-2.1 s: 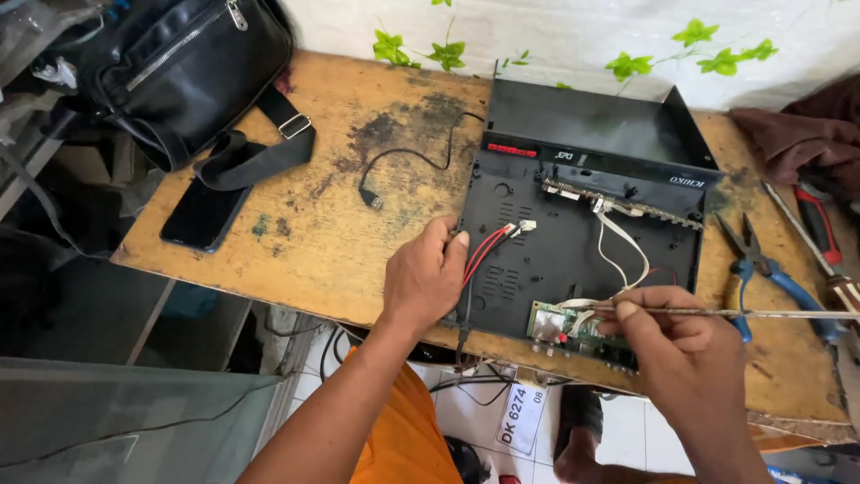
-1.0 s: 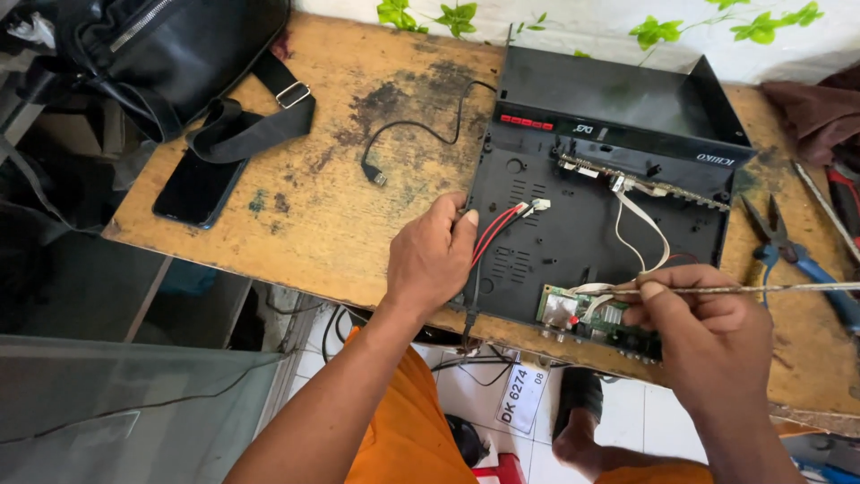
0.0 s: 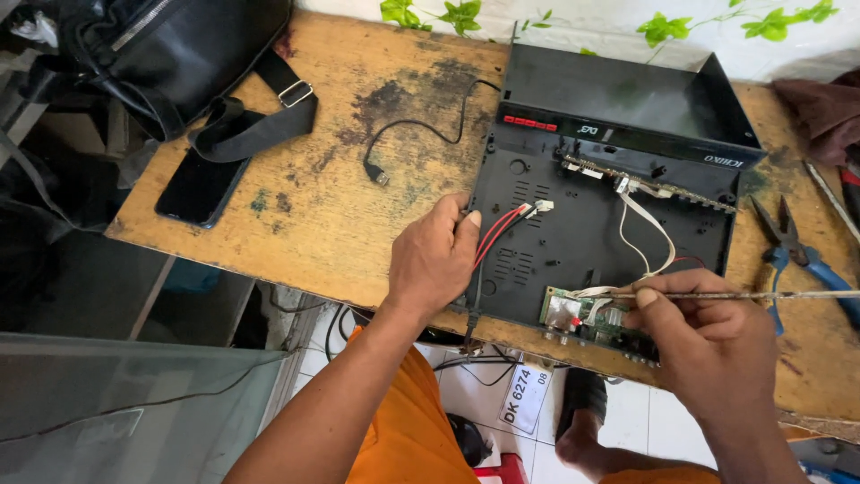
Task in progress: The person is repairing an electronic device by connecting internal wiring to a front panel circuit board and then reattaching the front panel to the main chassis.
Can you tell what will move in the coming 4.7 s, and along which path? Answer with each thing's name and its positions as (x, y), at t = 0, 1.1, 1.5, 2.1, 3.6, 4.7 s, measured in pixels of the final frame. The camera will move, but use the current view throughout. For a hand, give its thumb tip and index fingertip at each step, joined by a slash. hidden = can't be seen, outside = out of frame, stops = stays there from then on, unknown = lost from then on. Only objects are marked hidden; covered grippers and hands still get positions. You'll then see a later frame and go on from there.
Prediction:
orange-handled screwdriver: (773, 294) (792, 307) (814, 315) (785, 322) (752, 402) (725, 401)
right hand: (648, 291)/(632, 311) (645, 298)/(634, 301) (657, 301)/(637, 311) (659, 310)/(645, 310) (618, 336)/(608, 314) (612, 332)/(601, 327)

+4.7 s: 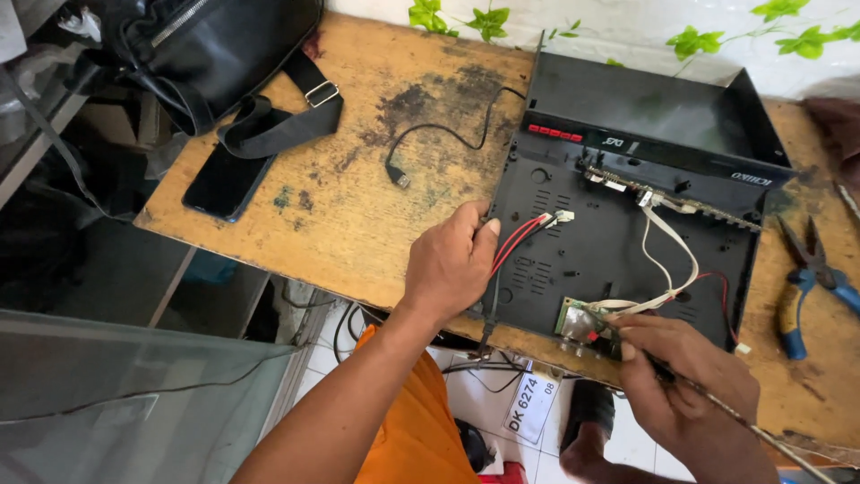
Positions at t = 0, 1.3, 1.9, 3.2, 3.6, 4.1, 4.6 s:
orange-handled screwdriver: (746, 423) (802, 434) outside (765, 286) stops
black device chassis with main board: (618, 253) (618, 258) (613, 270) stops
left hand: (493, 226)/(485, 206) (492, 228)/(473, 237) (496, 227)/(487, 200) (500, 230)/(485, 197) (496, 231)/(487, 198) (499, 231)/(487, 198) (495, 231)/(485, 209)
right hand: (631, 346)/(619, 341) (655, 346)/(641, 330) (840, 379)/(824, 377) (765, 351)/(771, 325) (764, 354)/(766, 328) (766, 355)/(767, 335) (770, 353)/(768, 341)

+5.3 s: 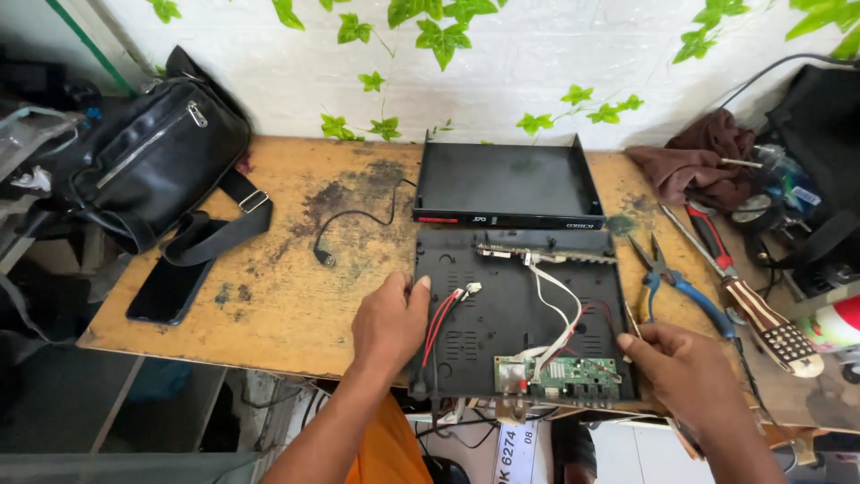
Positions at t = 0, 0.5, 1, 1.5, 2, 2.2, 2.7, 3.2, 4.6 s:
orange-handled screwdriver: (660, 376) (650, 360) (599, 190) (590, 188) (586, 188) (587, 187) (592, 187) (719, 240) (560, 360)
black device chassis with main board: (520, 317) (518, 286) (515, 285) (514, 284) (518, 291) (516, 291) (516, 287) (504, 300) (497, 304)
long narrow front panel circuit board: (546, 257) (546, 257) (546, 257) (546, 257) (546, 257) (546, 257) (546, 228) (541, 237) (537, 237)
left hand: (425, 281)/(410, 309) (421, 246)/(415, 269) (422, 246)/(415, 269) (419, 252)/(407, 244) (425, 226)/(422, 207) (478, 230)/(483, 188) (488, 235)/(491, 208) (477, 242)/(481, 216) (468, 232)/(479, 210)
right hand: (624, 339)/(631, 364) (620, 310)/(628, 318) (618, 249)/(625, 236) (605, 235)/(613, 224) (605, 232)/(613, 226) (607, 235)/(609, 223) (610, 234)/(616, 219) (685, 245)/(663, 231) (526, 296)/(523, 273)

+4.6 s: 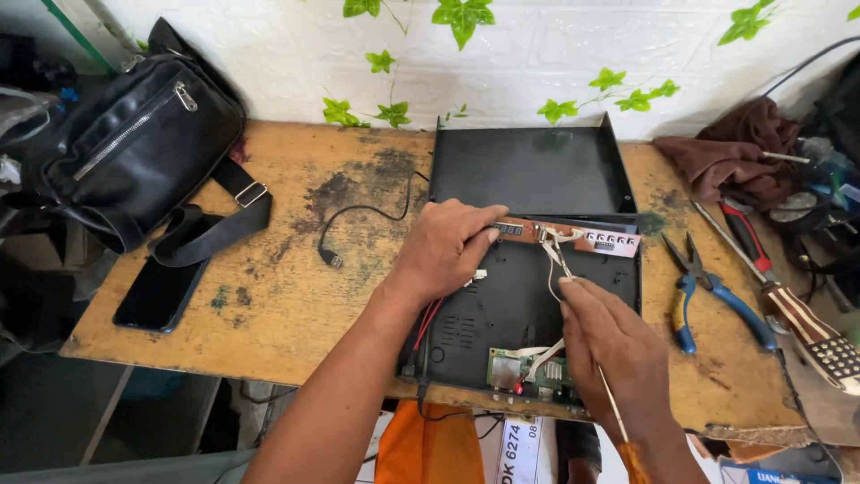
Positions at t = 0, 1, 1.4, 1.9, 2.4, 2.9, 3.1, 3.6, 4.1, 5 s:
orange-handled screwdriver: (605, 383) (717, 344) (734, 339) (646, 373) (566, 343) (548, 319) (540, 318) (550, 304) (544, 289) (593, 275)
left hand: (493, 233)/(505, 208) (491, 233)/(502, 211) (493, 234)/(503, 213) (496, 234)/(504, 210) (498, 234)/(507, 210) (498, 234)/(506, 211) (497, 233)/(506, 208) (499, 234)/(509, 216) (494, 233)/(506, 222) (505, 235)/(501, 264)
right hand: (565, 310)/(560, 283) (636, 275)/(614, 266) (646, 276)/(624, 267) (601, 317)/(588, 304) (562, 308)/(561, 296) (557, 301)/(581, 293) (556, 296)/(569, 285) (569, 294)/(579, 279) (565, 294)/(571, 282) (639, 279)/(652, 284)

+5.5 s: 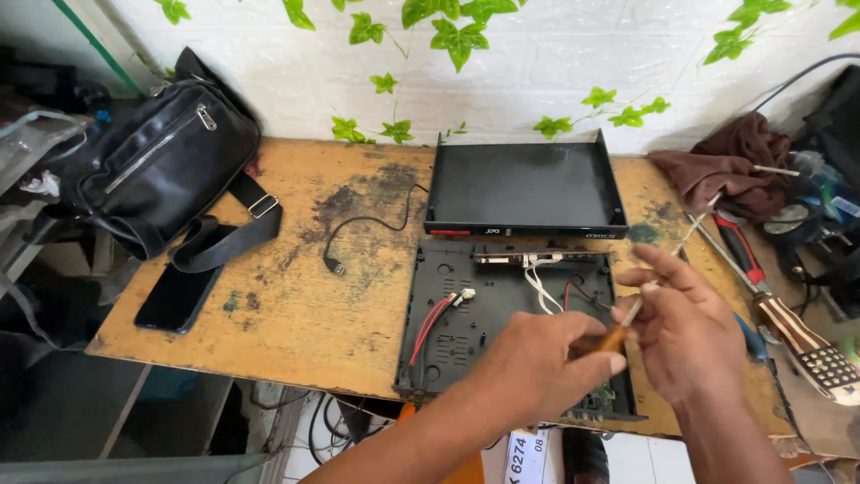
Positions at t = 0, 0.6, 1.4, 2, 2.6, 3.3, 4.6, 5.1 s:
orange-handled screwdriver: (645, 293) (653, 310) (629, 392) stops
long narrow front panel circuit board: (537, 258) (537, 258) (537, 258) (537, 258) (537, 243) (539, 234) (554, 220) (561, 224)
thin red and black wire with white plug: (568, 282) (568, 282) (556, 296) (561, 323) (565, 318) (560, 303) (572, 306) (571, 307)
left hand: (616, 360)/(607, 345) (433, 260)/(409, 240) (424, 258)/(419, 252) (417, 251)/(416, 248) (416, 253)/(415, 247) (423, 253)/(412, 237) (512, 265)/(508, 262) (512, 263)/(503, 258)
right hand: (644, 294)/(637, 253) (643, 299)/(650, 268) (582, 282)/(582, 271) (537, 290)/(537, 282) (554, 282)/(547, 275) (549, 271)/(537, 266) (568, 279)/(558, 259) (558, 284)/(554, 251)

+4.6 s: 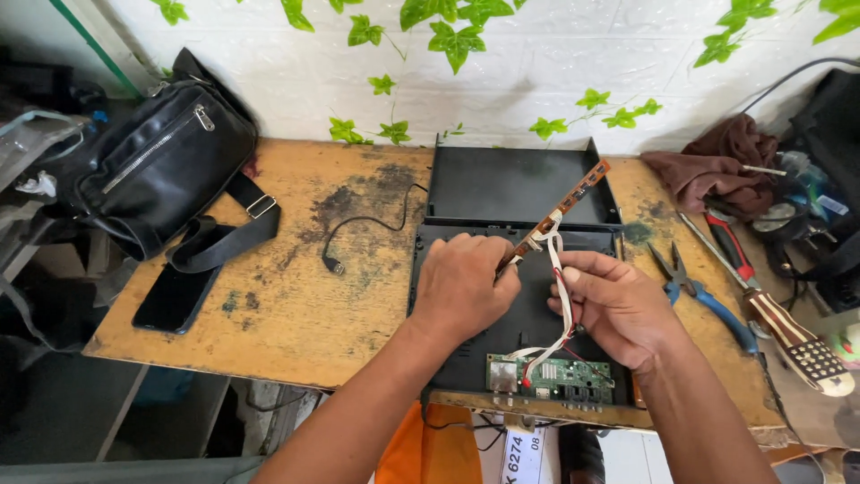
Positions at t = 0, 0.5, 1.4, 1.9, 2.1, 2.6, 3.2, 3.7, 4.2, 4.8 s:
long narrow front panel circuit board: (554, 218) (561, 222) (577, 232) (581, 239) (580, 239) (577, 241) (579, 243) (579, 245) (577, 245) (585, 248)
thin red and black wire with white plug: (571, 302) (571, 303) (581, 299) (579, 300) (580, 301) (581, 303) (584, 304) (583, 305) (589, 305) (594, 308)
left hand: (512, 263)/(508, 260) (512, 261)/(503, 256) (505, 237)/(508, 240) (509, 240)/(515, 239) (509, 243)/(517, 241) (515, 251)/(522, 244) (517, 260)/(525, 248) (518, 268)/(527, 253) (533, 280)/(537, 261) (540, 283)/(544, 267)
right hand: (566, 276)/(557, 257) (557, 282)/(552, 249) (568, 267)/(562, 249) (578, 256)/(572, 251) (583, 252)/(576, 250) (584, 251)/(572, 257) (573, 258)/(576, 254) (589, 248)/(584, 250) (581, 253)/(598, 239) (598, 252)/(606, 244)

